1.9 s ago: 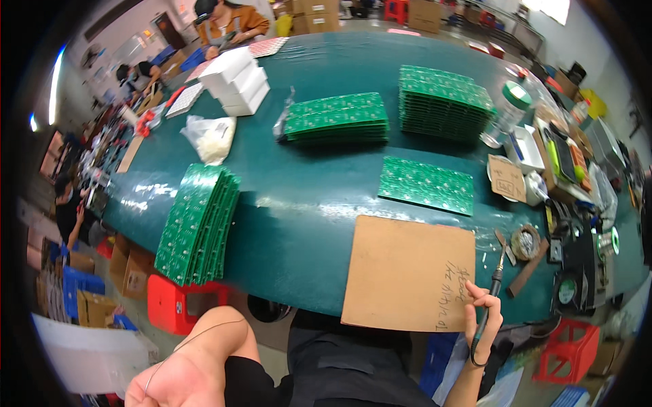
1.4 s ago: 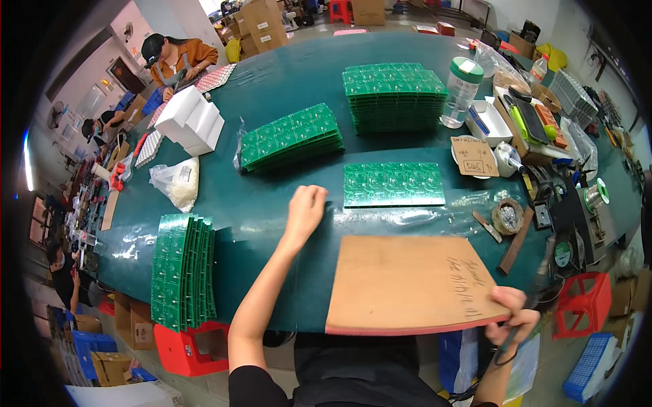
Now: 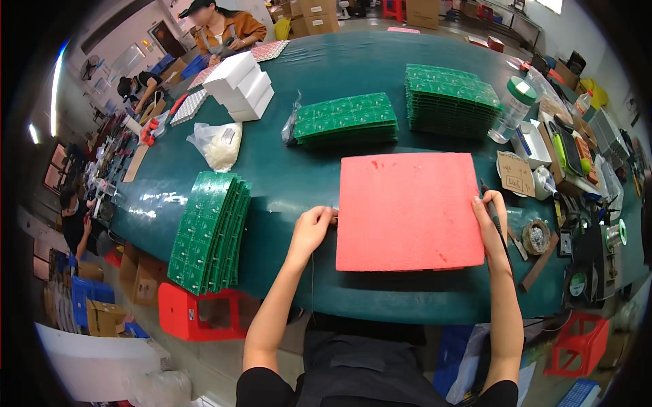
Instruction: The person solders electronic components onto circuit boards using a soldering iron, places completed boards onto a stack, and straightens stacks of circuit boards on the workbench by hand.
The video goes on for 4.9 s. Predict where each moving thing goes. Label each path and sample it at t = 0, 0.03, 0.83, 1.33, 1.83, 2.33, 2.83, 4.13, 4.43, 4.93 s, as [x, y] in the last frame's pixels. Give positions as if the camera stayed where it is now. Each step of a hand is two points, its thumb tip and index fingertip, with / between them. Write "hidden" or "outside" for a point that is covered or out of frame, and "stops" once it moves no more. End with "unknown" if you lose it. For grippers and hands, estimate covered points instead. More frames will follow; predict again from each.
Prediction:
soldering iron: [492, 212] [490, 211] [485, 211] [502, 255] [482, 274] [426, 292] [400, 297] [419, 301] [420, 302] [443, 308]
cardboard pad with pink foam backing: [410, 212] [410, 211] [404, 202] [417, 275] [411, 280] stops
green circuit board panel: hidden hidden hidden [422, 264] [412, 278] [414, 284] stops
thin solder wire: [313, 273] [314, 271] [323, 261] [325, 266] [328, 271] [331, 278] [355, 245] [389, 254] [391, 253] [411, 257]
left hand: [337, 213]/[336, 219] [335, 211]/[336, 218] [349, 219]/[350, 207] [356, 255]/[366, 249] [345, 272]/[364, 271] [350, 248]/[356, 247] [357, 245]/[352, 243] [382, 257]/[383, 252] [386, 259]/[386, 256] [401, 261]/[402, 255]
right hand: [474, 198]/[481, 203] [471, 197]/[479, 202] [463, 206]/[477, 201] [484, 284]/[494, 282] [476, 301]/[479, 298] [418, 304]/[425, 281] [394, 298]/[396, 281] [417, 302]/[417, 287] [417, 303]/[418, 288] [440, 309]/[442, 296]

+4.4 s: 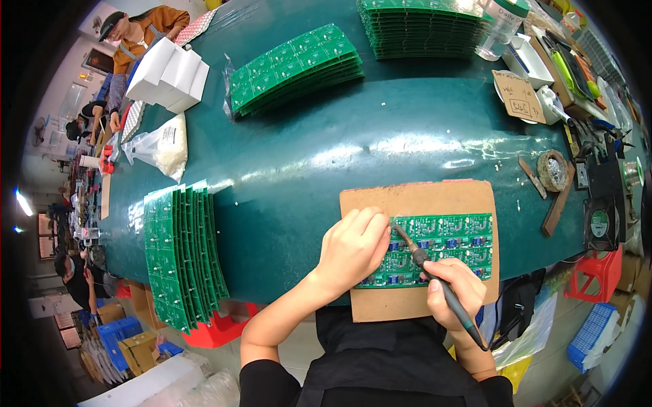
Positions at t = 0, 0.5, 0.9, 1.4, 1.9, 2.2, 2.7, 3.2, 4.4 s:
soldering iron: [436, 279] [464, 281] [459, 276] [489, 278] [489, 275] [512, 276] [508, 274] [561, 234] [403, 309]
thin solder wire: [389, 221] [415, 221] [420, 219] [439, 220] [446, 220] [454, 220] [468, 219] hidden [361, 252]
left hand: [384, 229]/[384, 226] [403, 228]/[403, 221] [413, 227]/[413, 222] [429, 228]/[428, 219] [438, 224]/[437, 221] [440, 228]/[440, 223] [460, 224]/[461, 218] [458, 227]/[463, 223] [351, 257]/[351, 253]
right hand: [432, 279]/[431, 264] [461, 282]/[461, 267] [457, 279]/[457, 264] [485, 282]/[486, 266] [487, 278]/[486, 263] [510, 281]/[510, 265] [504, 277]/[504, 261] [558, 226]/[563, 210] [398, 305]/[398, 298]

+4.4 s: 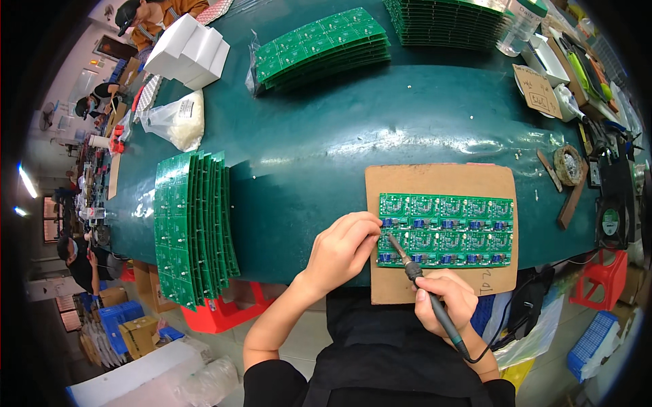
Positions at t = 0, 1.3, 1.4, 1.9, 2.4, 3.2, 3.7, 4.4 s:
soldering iron: [426, 291] [490, 292] [491, 292] [490, 293] [515, 291] [536, 291] [535, 288] [565, 250]
thin solder wire: [384, 231] [424, 230] [432, 230] [440, 233] [467, 232] [492, 232] [488, 234] hidden
left hand: [373, 236]/[374, 231] [409, 241]/[410, 235] [419, 241]/[420, 234] [431, 241]/[434, 236] [456, 239]/[459, 233] [482, 240]/[485, 233] [478, 242]/[482, 238] [431, 223]/[422, 207]
right hand: [419, 287]/[422, 279] [478, 292]/[482, 283] [479, 293]/[483, 283] [476, 292]/[480, 283] [499, 292]/[503, 284] [521, 292]/[525, 283] [516, 291]/[520, 283] [552, 245]/[553, 231]

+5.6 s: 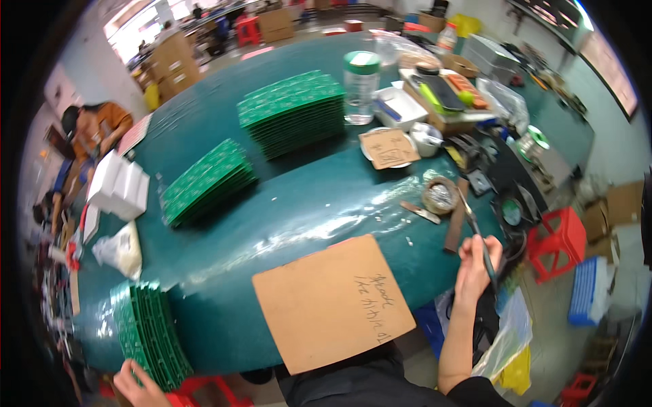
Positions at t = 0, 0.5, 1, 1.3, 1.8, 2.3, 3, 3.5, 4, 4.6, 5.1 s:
soldering iron: [481, 244] [471, 219] [449, 205] stops
green circuit board panel: [130, 331] [130, 331] [130, 331] [132, 329] [119, 309] [96, 291] [89, 284] hidden hidden hidden hidden
stack of soldered green circuit boards: [149, 334] [149, 334] [149, 334] [147, 329] [134, 314] [111, 300] [102, 293] stops
stack of green circuit boards: [208, 182] [208, 182] [208, 182] [208, 182] [208, 182] [208, 182] [208, 182] [208, 182] [208, 182] [216, 179] [236, 205]
left hand: [131, 365]/[127, 363] [133, 406]/[128, 403] [129, 382]/[123, 372] [156, 359]/[138, 347] [129, 343]/[117, 330] [101, 318]/[96, 310] [95, 303]/[89, 297] [80, 315]/[88, 310] [177, 221]/[195, 222] [174, 204]/[195, 208] [189, 229]/[212, 235]
right hand: [477, 241]/[482, 236] [484, 221]/[471, 211] [334, 249]/[310, 246] [170, 310]/[184, 315] [138, 301]/[149, 300] [108, 286]/[129, 285] [112, 282]/[133, 278] [152, 284]/[156, 275] [275, 156]/[286, 166] [259, 148]/[267, 165] [293, 174]/[286, 192]

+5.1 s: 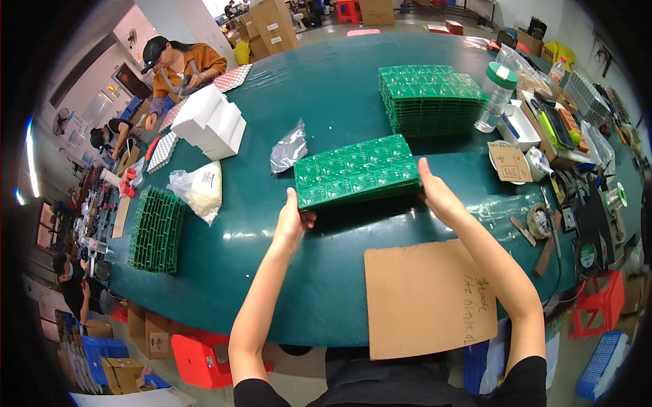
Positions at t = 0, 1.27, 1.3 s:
cardboard pad with pink foam backing: [430, 299] [439, 308] [439, 314]
stack of green circuit boards: [358, 173] [416, 193] [416, 193]
left hand: [289, 186]/[312, 198] [359, 325]/[378, 305] [360, 324]/[376, 304]
right hand: [421, 158]/[401, 174] [494, 331]/[501, 311] [497, 328]/[506, 307]

